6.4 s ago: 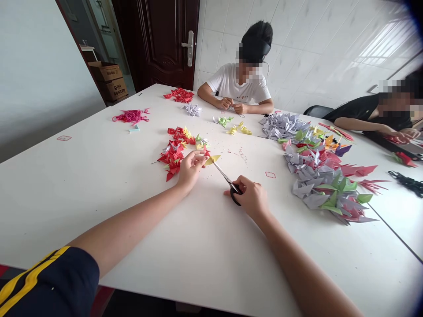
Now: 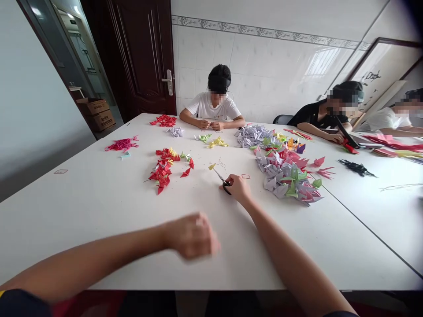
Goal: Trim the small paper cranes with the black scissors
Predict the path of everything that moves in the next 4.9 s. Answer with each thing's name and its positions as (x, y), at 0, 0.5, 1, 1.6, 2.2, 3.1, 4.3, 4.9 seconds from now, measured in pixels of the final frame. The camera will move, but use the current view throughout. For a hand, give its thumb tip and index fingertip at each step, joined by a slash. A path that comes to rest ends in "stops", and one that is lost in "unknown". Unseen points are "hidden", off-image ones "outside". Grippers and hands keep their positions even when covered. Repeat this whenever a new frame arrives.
black-handled scissors: (223, 180) (220, 184) (216, 186) (217, 181) stops
small yellow paper crane: (211, 166) (206, 172) (201, 174) (203, 172) (201, 170) (199, 168) stops
left hand: (214, 237)/(212, 231) (202, 177)/(202, 169) (205, 178)/(203, 173) (203, 176)/(201, 173) (202, 172)/(199, 165) (197, 171)/(202, 168) (199, 171)/(200, 167) (200, 169)/(194, 165)
right hand: (221, 187)/(226, 185) (216, 191)/(222, 187) (213, 192)/(220, 188) (212, 187)/(219, 186) stops

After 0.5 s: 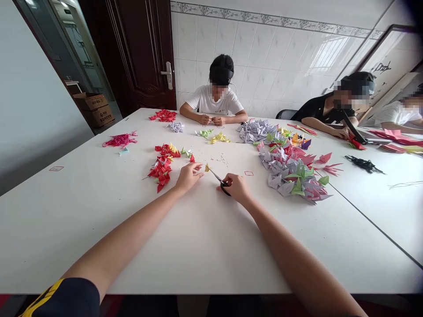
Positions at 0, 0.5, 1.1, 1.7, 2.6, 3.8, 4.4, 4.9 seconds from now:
small yellow paper crane: (207, 168) (202, 171) (204, 169) (202, 166) stops
left hand: (203, 174)/(203, 165) (206, 175)/(204, 170) (204, 173)/(202, 169) (202, 169)/(200, 161) (198, 167)/(203, 164) (199, 167)/(201, 163) (201, 166)/(195, 162) (203, 166)/(201, 163)

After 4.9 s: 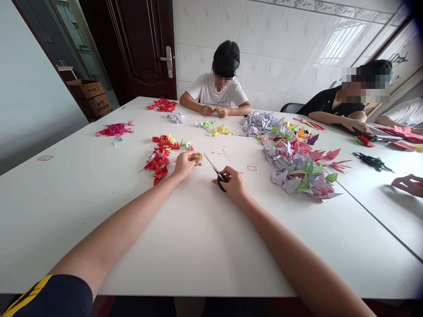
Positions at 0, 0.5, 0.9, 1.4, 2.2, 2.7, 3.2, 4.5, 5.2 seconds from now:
right hand: (214, 181)/(221, 178) (214, 180)/(222, 178) (215, 180)/(223, 178) (216, 181)/(222, 178) (222, 178)/(224, 175) (223, 178)/(224, 173) (226, 177)/(224, 172) (224, 179)/(222, 174) (222, 181)/(221, 177)

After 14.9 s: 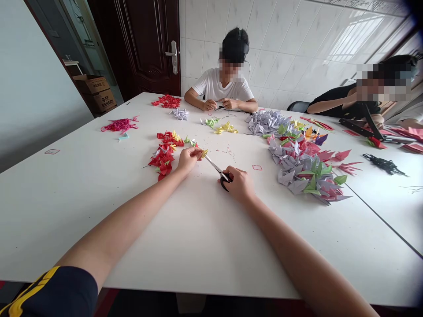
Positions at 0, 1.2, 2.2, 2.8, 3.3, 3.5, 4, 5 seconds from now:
right hand: (223, 180)/(224, 176) (223, 176)/(226, 172) (231, 174)/(230, 168) (231, 175)/(230, 169) (229, 176)/(228, 171) (229, 176)/(228, 171) stops

